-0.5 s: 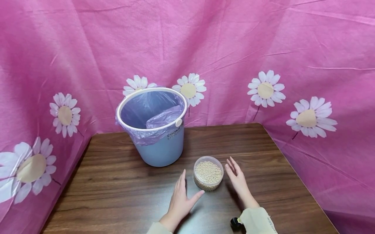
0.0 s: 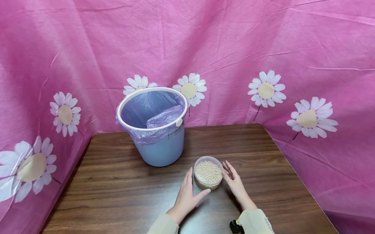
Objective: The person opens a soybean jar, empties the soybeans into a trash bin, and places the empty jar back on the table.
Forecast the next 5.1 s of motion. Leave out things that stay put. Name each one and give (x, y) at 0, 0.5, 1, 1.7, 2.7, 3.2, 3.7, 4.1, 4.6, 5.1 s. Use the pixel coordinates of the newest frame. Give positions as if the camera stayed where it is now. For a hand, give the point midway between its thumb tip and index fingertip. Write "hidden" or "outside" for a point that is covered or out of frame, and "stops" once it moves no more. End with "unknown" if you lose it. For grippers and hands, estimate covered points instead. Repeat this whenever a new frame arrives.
clear round plastic jar: (208, 175) (208, 175) (208, 174) (206, 176) (199, 172) (201, 174) (194, 177) (193, 181) (196, 193) (192, 187)
translucent round plastic lid: (209, 170) (209, 170) (209, 170) (206, 171) (199, 167) (201, 168) (194, 171) (193, 175) (196, 185) (192, 180)
yellow soybeans: (208, 175) (208, 174) (208, 174) (206, 174) (199, 171) (201, 173) (194, 177) (193, 181) (196, 193) (192, 187)
left hand: (203, 180) (205, 178) (205, 179) (204, 178) (200, 174) (200, 173) (194, 177) (192, 180) (193, 190) (190, 186)
right hand: (229, 169) (224, 173) (220, 175) (218, 176) (212, 172) (209, 170) (202, 173) (202, 176) (205, 181) (208, 176)

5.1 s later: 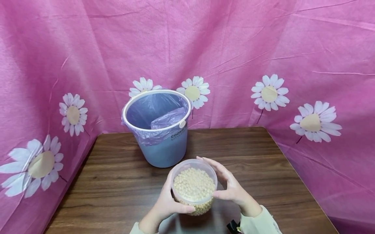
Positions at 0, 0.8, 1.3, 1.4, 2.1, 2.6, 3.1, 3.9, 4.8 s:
clear round plastic jar: (194, 187) (192, 181) (193, 185) (193, 185) (180, 177) (162, 163) (142, 141) (136, 112) (143, 108)
translucent round plastic lid: (195, 180) (193, 175) (196, 175) (196, 174) (208, 166) (220, 167) (226, 178) (223, 181) (222, 180)
yellow soybeans: (194, 187) (192, 180) (194, 182) (194, 182) (180, 176) (162, 162) (141, 141) (136, 114) (143, 110)
left hand: (192, 187) (194, 180) (195, 182) (194, 182) (181, 177) (162, 162) (142, 139) (138, 106) (144, 103)
right hand: (210, 176) (198, 182) (203, 180) (202, 180) (214, 174) (227, 172) (233, 180) (233, 186) (228, 155)

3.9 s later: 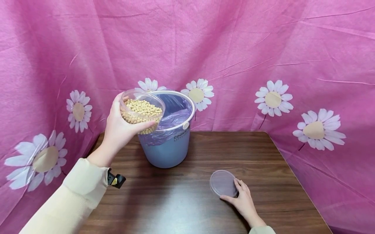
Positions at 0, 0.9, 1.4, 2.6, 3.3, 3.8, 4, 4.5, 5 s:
clear round plastic jar: (142, 112) (148, 108) (153, 108) (156, 110) stops
yellow soybeans: (141, 113) (148, 110) (153, 109) (160, 113) (161, 114) stops
left hand: (143, 106) (149, 103) (155, 104) (160, 109) stops
right hand: (233, 190) (230, 158) (225, 129) (193, 101) stops

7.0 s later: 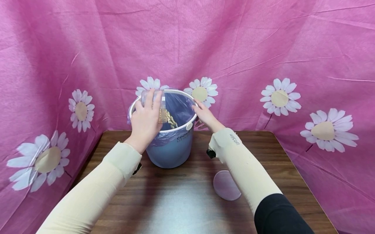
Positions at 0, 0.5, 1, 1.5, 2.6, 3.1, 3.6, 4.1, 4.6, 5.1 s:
clear round plastic jar: (154, 107) (156, 107) (160, 105) (162, 104) (165, 103) (169, 105) (166, 103) (172, 102) (179, 108) (196, 132)
left hand: (162, 107) (164, 105) (166, 100) (167, 101) (171, 101) (174, 103) (173, 105) (175, 103) (182, 108) (195, 135)
right hand: (197, 102) (196, 102) (196, 101) (196, 102) (197, 102) (197, 102) (197, 102) (196, 101) (202, 102) (218, 114)

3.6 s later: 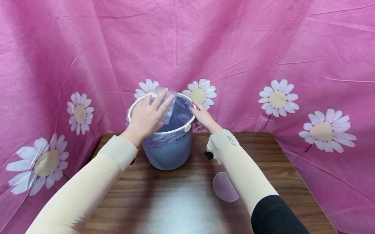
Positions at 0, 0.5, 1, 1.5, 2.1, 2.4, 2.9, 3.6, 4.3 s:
clear round plastic jar: (163, 105) (169, 104) (176, 110) (193, 133) (197, 152) (198, 160) (200, 172) (200, 179) (201, 179)
left hand: (171, 107) (173, 105) (179, 110) (192, 137) (197, 156) (198, 165) (200, 176) (199, 185) (201, 184)
right hand: (195, 104) (194, 103) (199, 103) (216, 116) (230, 144) (235, 155) (237, 166) (240, 180) (240, 185)

